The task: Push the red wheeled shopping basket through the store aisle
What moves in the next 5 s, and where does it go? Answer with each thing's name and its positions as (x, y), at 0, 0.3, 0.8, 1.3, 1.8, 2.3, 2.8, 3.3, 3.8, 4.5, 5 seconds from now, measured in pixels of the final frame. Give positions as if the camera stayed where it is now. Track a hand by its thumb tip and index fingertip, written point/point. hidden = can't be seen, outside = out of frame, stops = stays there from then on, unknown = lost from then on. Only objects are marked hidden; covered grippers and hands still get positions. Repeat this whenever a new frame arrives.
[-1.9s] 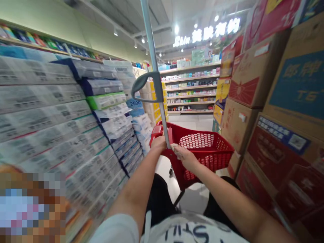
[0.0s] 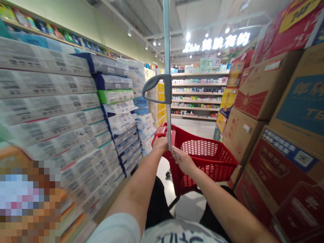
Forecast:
small crumpled wiping cloth: (176, 155) (176, 154) (176, 154) (183, 157) (182, 156) (180, 157) (183, 156) (182, 156) (178, 155) (187, 156) (185, 154)
right hand: (177, 157)/(172, 149) (177, 156)/(172, 148) (177, 156)/(172, 149) (182, 157)/(177, 151) (183, 156)/(179, 151) (184, 158)/(179, 151) (183, 158)/(179, 152) (181, 157)/(178, 150) (180, 157)/(176, 150) (186, 156)/(182, 151) (186, 156)/(182, 154)

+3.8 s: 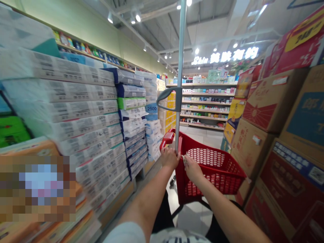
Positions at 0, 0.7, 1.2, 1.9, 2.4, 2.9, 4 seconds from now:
small crumpled wiping cloth: (185, 161) (193, 163) (192, 161) (194, 165) (195, 165) (193, 164) (184, 176)
left hand: (180, 152)/(177, 154) (179, 152)/(176, 153) (179, 151)/(176, 153) (179, 151)/(175, 152) (177, 150)/(174, 150) (178, 149)/(174, 148) (179, 150)/(175, 151)
right hand: (187, 163)/(183, 156) (193, 163)/(189, 158) (193, 163)/(189, 161) (195, 165)/(190, 159) (197, 168)/(193, 160) (195, 167)/(191, 160) (186, 179)/(183, 179)

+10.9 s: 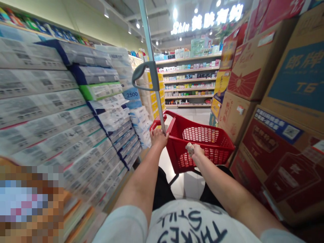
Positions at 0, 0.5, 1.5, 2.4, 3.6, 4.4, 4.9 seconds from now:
red wheeled shopping basket: (193, 142) (193, 143) (195, 143) (195, 143) (195, 143) (188, 140) (186, 139)
small crumpled wiping cloth: hidden hidden (178, 139) (174, 137) (182, 142) (182, 142) (187, 145)
left hand: (169, 133)/(163, 132) (169, 133)/(164, 131) (169, 133)/(164, 130) (170, 133)/(164, 131) (174, 139)/(175, 132) (175, 136)/(173, 140) (187, 146)/(188, 141)

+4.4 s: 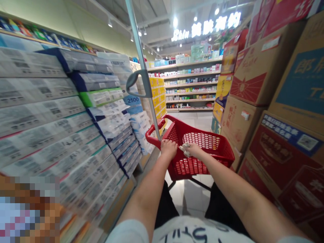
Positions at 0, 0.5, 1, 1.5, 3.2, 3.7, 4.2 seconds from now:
red wheeled shopping basket: (191, 147) (189, 146) (188, 145) (186, 145) (184, 150) stops
small crumpled wiping cloth: (185, 149) (191, 153) hidden hidden hidden hidden hidden
left hand: (177, 144)/(175, 147) (190, 153)/(191, 148) (193, 152)/(189, 152) (187, 153)/(185, 152) (188, 155)/(187, 155) (190, 158)/(188, 158) (189, 157)/(188, 155)
right hand: (185, 148)/(184, 149) (194, 149)/(193, 148) (204, 152)/(205, 155) (192, 150)/(193, 155) (191, 154)/(194, 158) stops

